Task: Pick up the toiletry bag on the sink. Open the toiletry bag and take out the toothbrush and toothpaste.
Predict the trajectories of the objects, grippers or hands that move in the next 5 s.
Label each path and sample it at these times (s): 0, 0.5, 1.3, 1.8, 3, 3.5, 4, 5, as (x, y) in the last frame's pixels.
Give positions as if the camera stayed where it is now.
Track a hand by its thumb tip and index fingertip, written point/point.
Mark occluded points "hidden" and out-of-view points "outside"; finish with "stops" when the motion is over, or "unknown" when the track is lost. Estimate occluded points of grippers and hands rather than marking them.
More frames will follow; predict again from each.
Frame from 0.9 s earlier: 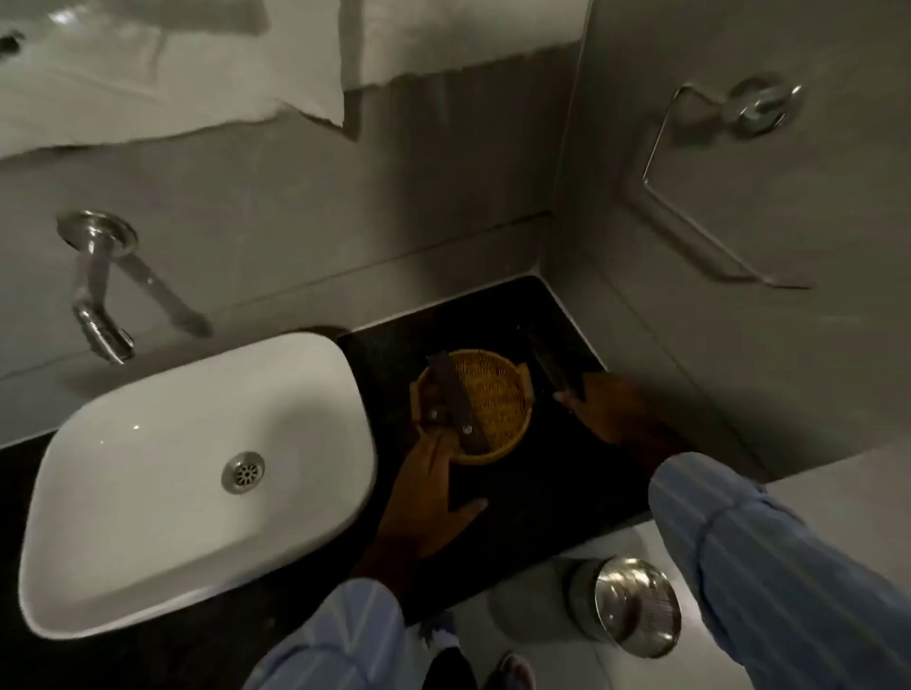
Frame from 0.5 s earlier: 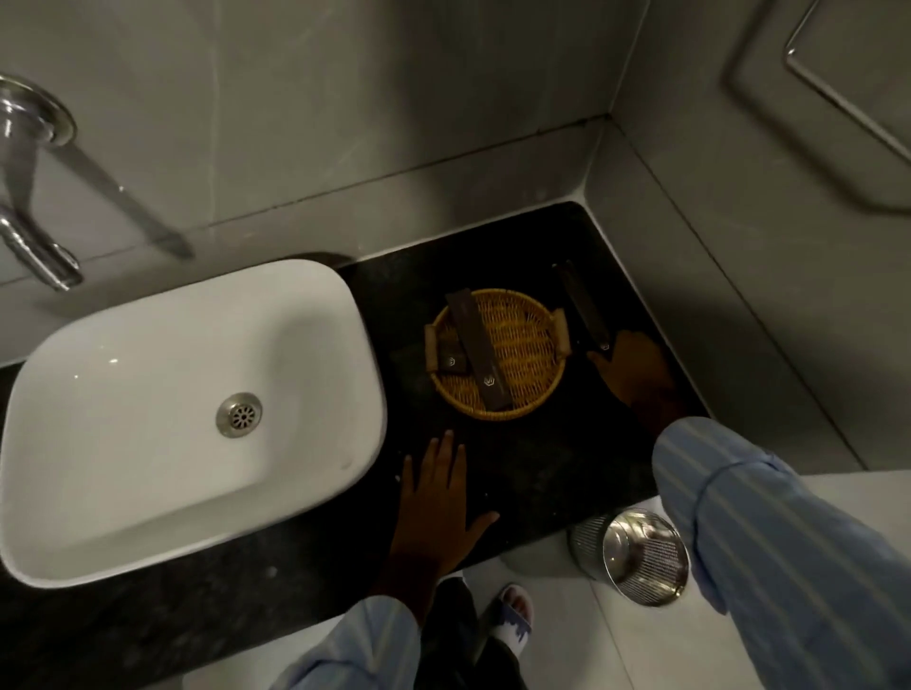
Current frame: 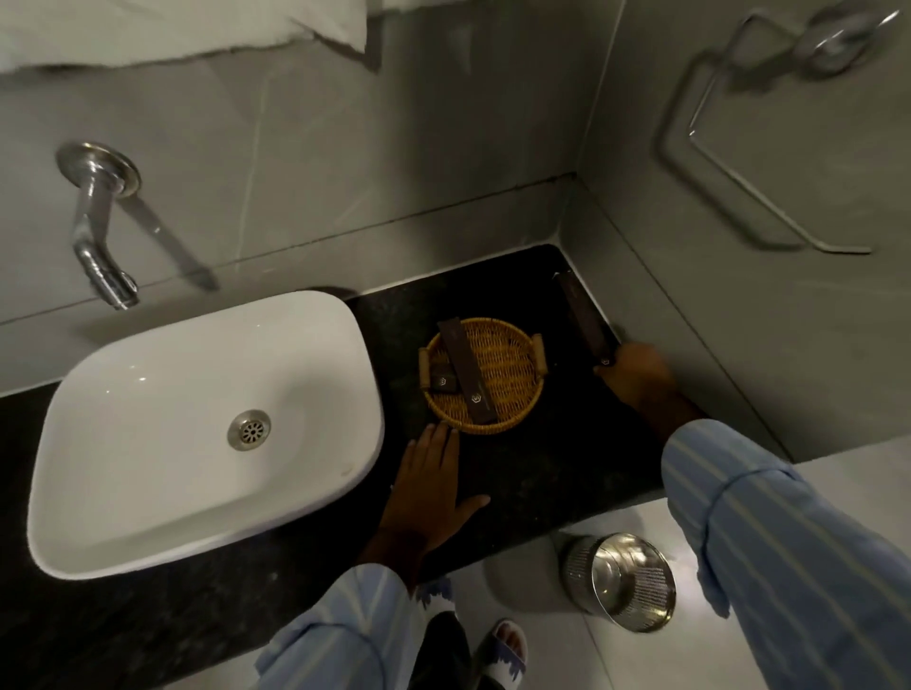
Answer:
long dark brown toiletry box: (587, 317) (584, 221) (650, 36) outside outside outside outside outside
left hand: (490, 488)/(454, 422) (520, 279)/(461, 187) outside outside outside outside outside outside
right hand: (599, 367)/(614, 373) (623, 305)/(648, 292) (746, 183)/(760, 129) (765, 130)/(789, 53) outside outside outside unknown

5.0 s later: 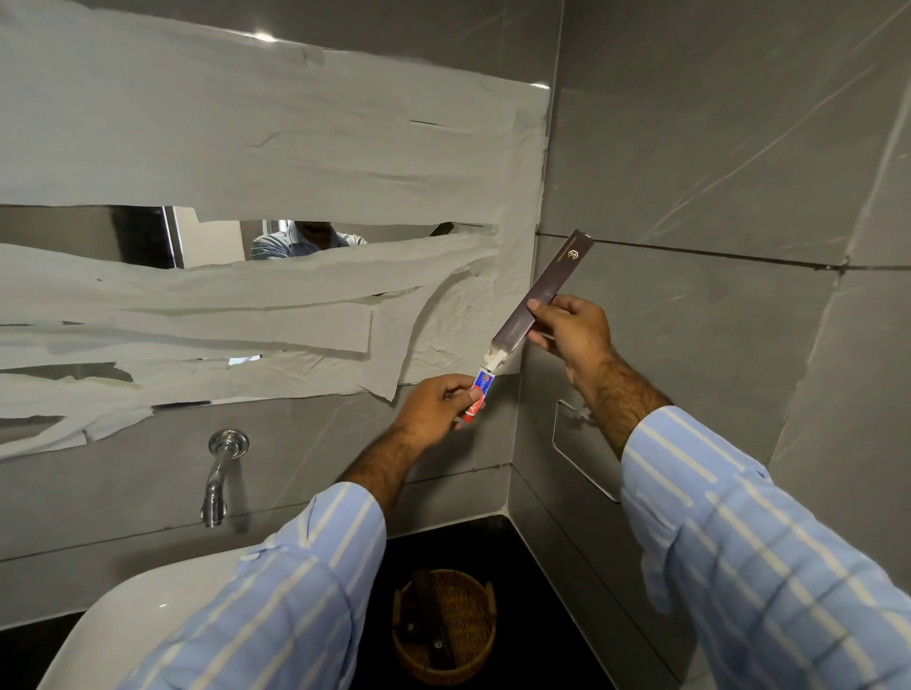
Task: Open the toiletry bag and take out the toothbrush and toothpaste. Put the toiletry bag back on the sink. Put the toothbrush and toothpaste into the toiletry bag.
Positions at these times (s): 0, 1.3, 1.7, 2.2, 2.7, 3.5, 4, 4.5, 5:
long dark brown toiletry box: (541, 293) (565, 620) outside outside outside outside outside hidden hidden
white toothbrush: (474, 396) (524, 578) outside outside outside (571, 675) (494, 584) (469, 575) (469, 586)
small red and blue toothpaste tube: (480, 393) (522, 612) outside outside outside (550, 660) (460, 568) (449, 574) (448, 585)
left hand: (475, 390)/(477, 388) (521, 611)/(523, 617) outside outside outside (552, 649)/(548, 633) (459, 571)/(458, 559) (449, 567)/(446, 556) (449, 572)/(448, 562)
right hand: (533, 304)/(538, 304) (571, 600)/(567, 600) outside outside outside (565, 662)/(560, 660) (493, 580)/(497, 526) (465, 570)/(473, 534) (469, 571)/(477, 547)

